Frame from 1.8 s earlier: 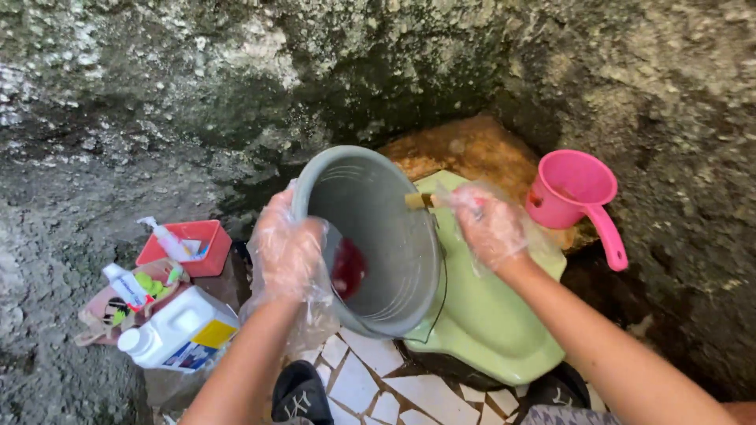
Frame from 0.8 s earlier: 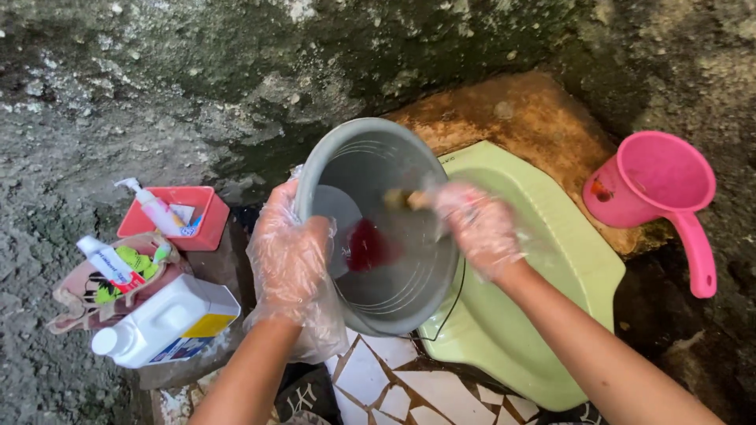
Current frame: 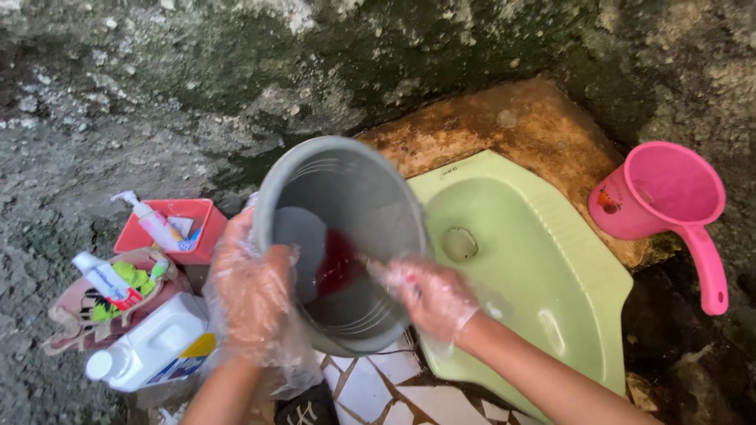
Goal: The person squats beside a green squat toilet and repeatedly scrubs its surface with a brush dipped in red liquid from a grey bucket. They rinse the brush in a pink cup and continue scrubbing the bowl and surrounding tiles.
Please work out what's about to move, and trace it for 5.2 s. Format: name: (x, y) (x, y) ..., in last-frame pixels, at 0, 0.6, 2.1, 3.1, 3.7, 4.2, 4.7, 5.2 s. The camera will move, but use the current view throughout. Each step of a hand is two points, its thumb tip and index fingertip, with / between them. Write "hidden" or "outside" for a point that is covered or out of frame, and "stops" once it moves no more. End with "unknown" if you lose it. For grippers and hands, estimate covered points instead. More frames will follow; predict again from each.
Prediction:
grey plastic bucket: (340, 246) (324, 218) (358, 194) (359, 189) (350, 223) (326, 228) (329, 222) (311, 207)
small wooden-handled paintbrush: (373, 267) (485, 169) (494, 162) (498, 153) (396, 207) (348, 231) (356, 215) (494, 138)
left hand: (285, 248)/(273, 207) (279, 218)/(261, 186) (319, 191)/(299, 164) (322, 186)/(305, 161) (309, 220)/(293, 193) (273, 229)/(256, 193) (283, 228)/(258, 199) (282, 225)/(251, 199)
right hand: (401, 283)/(391, 271) (509, 171)/(501, 177) (526, 160)/(518, 159) (513, 156)/(513, 154) (432, 221)/(424, 205) (368, 231)/(370, 234) (385, 213)/(380, 206) (514, 148)/(512, 143)

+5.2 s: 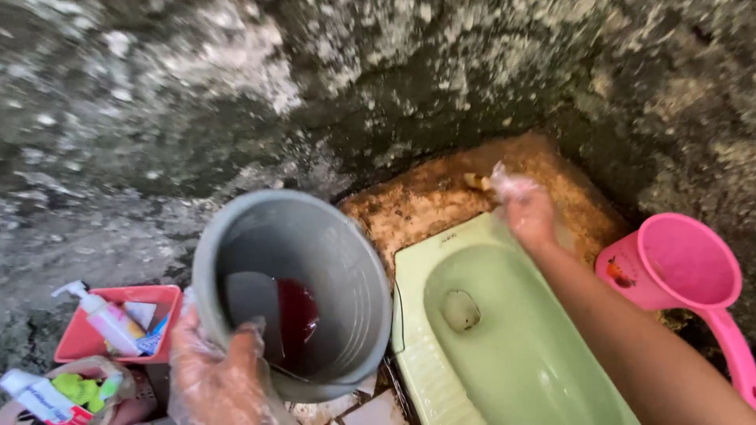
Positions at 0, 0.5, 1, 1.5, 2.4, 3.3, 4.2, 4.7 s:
grey plastic bucket: (292, 294) (312, 250) (326, 254) (331, 250) (331, 251) (332, 251) stops
small wooden-handled paintbrush: (486, 183) (482, 182) (477, 182) (454, 180) (454, 184) (462, 170) (350, 251) (364, 221)
left hand: (255, 325)/(214, 292) (278, 280)/(247, 251) (293, 279)/(266, 249) (297, 271)/(271, 244) (295, 272)/(269, 243) (296, 270)/(273, 241) (302, 268)/(278, 239) (301, 262)/(279, 235)
right hand: (508, 193)/(506, 188) (509, 191)/(506, 181) (496, 191)/(487, 186) (460, 189)/(457, 187) (461, 190)/(458, 188) (488, 183)/(482, 177) (368, 253)/(368, 257) (396, 225)/(394, 222)

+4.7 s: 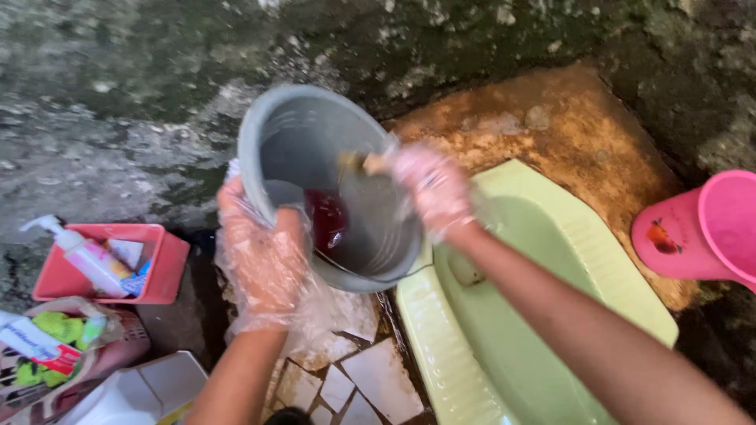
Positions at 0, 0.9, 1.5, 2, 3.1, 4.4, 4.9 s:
grey plastic bucket: (331, 189) (332, 187) (334, 192) (327, 190) (336, 195) (228, 240) (234, 226)
small wooden-handled paintbrush: (369, 164) (469, 133) (423, 142) (415, 133) (475, 129) (395, 152) (368, 158)
left hand: (289, 207)/(262, 172) (287, 209)/(257, 171) (291, 216)/(259, 177) (289, 217)/(255, 179) (299, 221)/(264, 182) (178, 269)/(121, 234) (189, 256)/(147, 219)
right hand: (406, 170)/(403, 166) (493, 128)/(492, 122) (468, 128)/(468, 120) (440, 137)/(439, 132) (489, 132)/(493, 149) (420, 167)/(422, 161) (395, 178)/(401, 173)

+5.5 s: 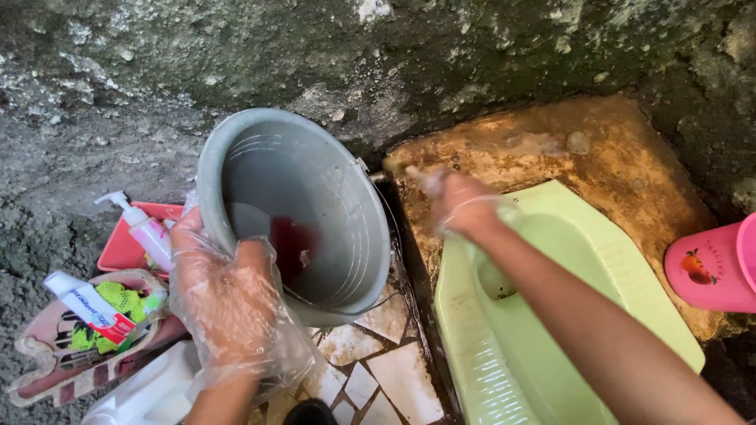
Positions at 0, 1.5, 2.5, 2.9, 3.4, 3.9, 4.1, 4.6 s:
grey plastic bucket: (293, 217) (322, 240) (326, 237) (329, 225) (314, 228) (314, 234) (317, 240) (320, 242)
small wooden-handled paintbrush: (409, 171) (442, 240) (546, 201) (468, 197) (477, 171) (431, 208) (458, 187) (431, 224)
left hand: (252, 243)/(221, 203) (276, 244)/(252, 207) (281, 238)/(257, 207) (283, 231)/(260, 196) (269, 234)/(244, 203) (274, 239)/(248, 206) stops
right hand: (441, 194)/(446, 192) (474, 251)/(476, 245) (551, 208)/(565, 214) (471, 205)/(486, 229) (497, 183)/(490, 177) (452, 206)/(439, 212) (467, 203)/(462, 207) (456, 223)/(463, 218)

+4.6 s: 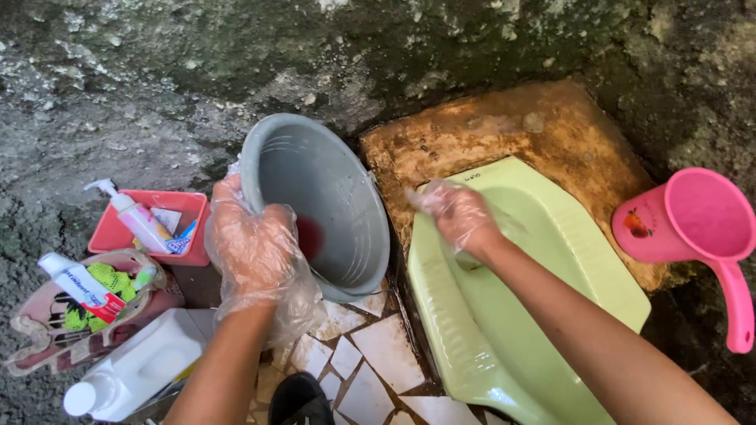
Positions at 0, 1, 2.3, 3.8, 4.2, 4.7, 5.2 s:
grey plastic bucket: (314, 208) (317, 208) (310, 216) (305, 218) (306, 219) (316, 229) (314, 233)
small wooden-handled paintbrush: (415, 198) (420, 184) (417, 182) (419, 193) (387, 140) (412, 192) (443, 165)
left hand: (277, 208)/(253, 178) (277, 204)/(257, 177) (271, 218)/(252, 190) (267, 221)/(250, 192) (269, 223)/(258, 194) stops
right hand: (438, 197)/(444, 191) (428, 194)/(430, 199) (435, 176)/(428, 177) (427, 181)/(422, 184) (414, 149)/(410, 144) (433, 186)/(422, 184) (458, 171)/(442, 168)

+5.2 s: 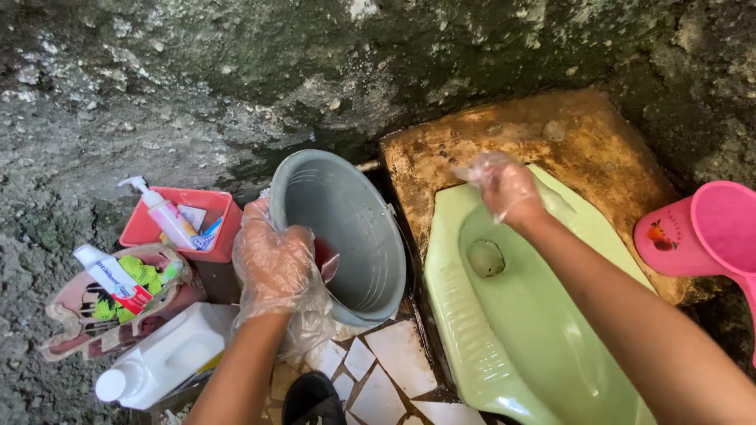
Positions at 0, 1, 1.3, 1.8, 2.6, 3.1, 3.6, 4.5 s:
grey plastic bucket: (338, 237) (355, 255) (390, 251) (542, 253) (513, 197) (548, 148) (604, 154) (604, 154)
small wooden-handled paintbrush: (463, 174) (465, 220) (521, 234) outside (683, 263) (685, 256) (693, 271) (693, 260)
pink plastic cup with long handle: (703, 233) (703, 233) (703, 233) (703, 233) (703, 233) (703, 233) (703, 233) (672, 255)
left hand: (300, 229)/(282, 203) (310, 258)/(292, 222) (337, 247)/(319, 210) (514, 239)/(497, 190) (480, 193)/(456, 171) (509, 162)/(488, 158) (567, 181)/(531, 148) (612, 320)/(598, 300)
right hand: (478, 180)/(462, 177) (498, 239)/(490, 231) (573, 253)/(559, 242) outside (724, 287)/(705, 287) (711, 287)/(684, 284) (725, 293)/(715, 285) (724, 282)/(719, 270)

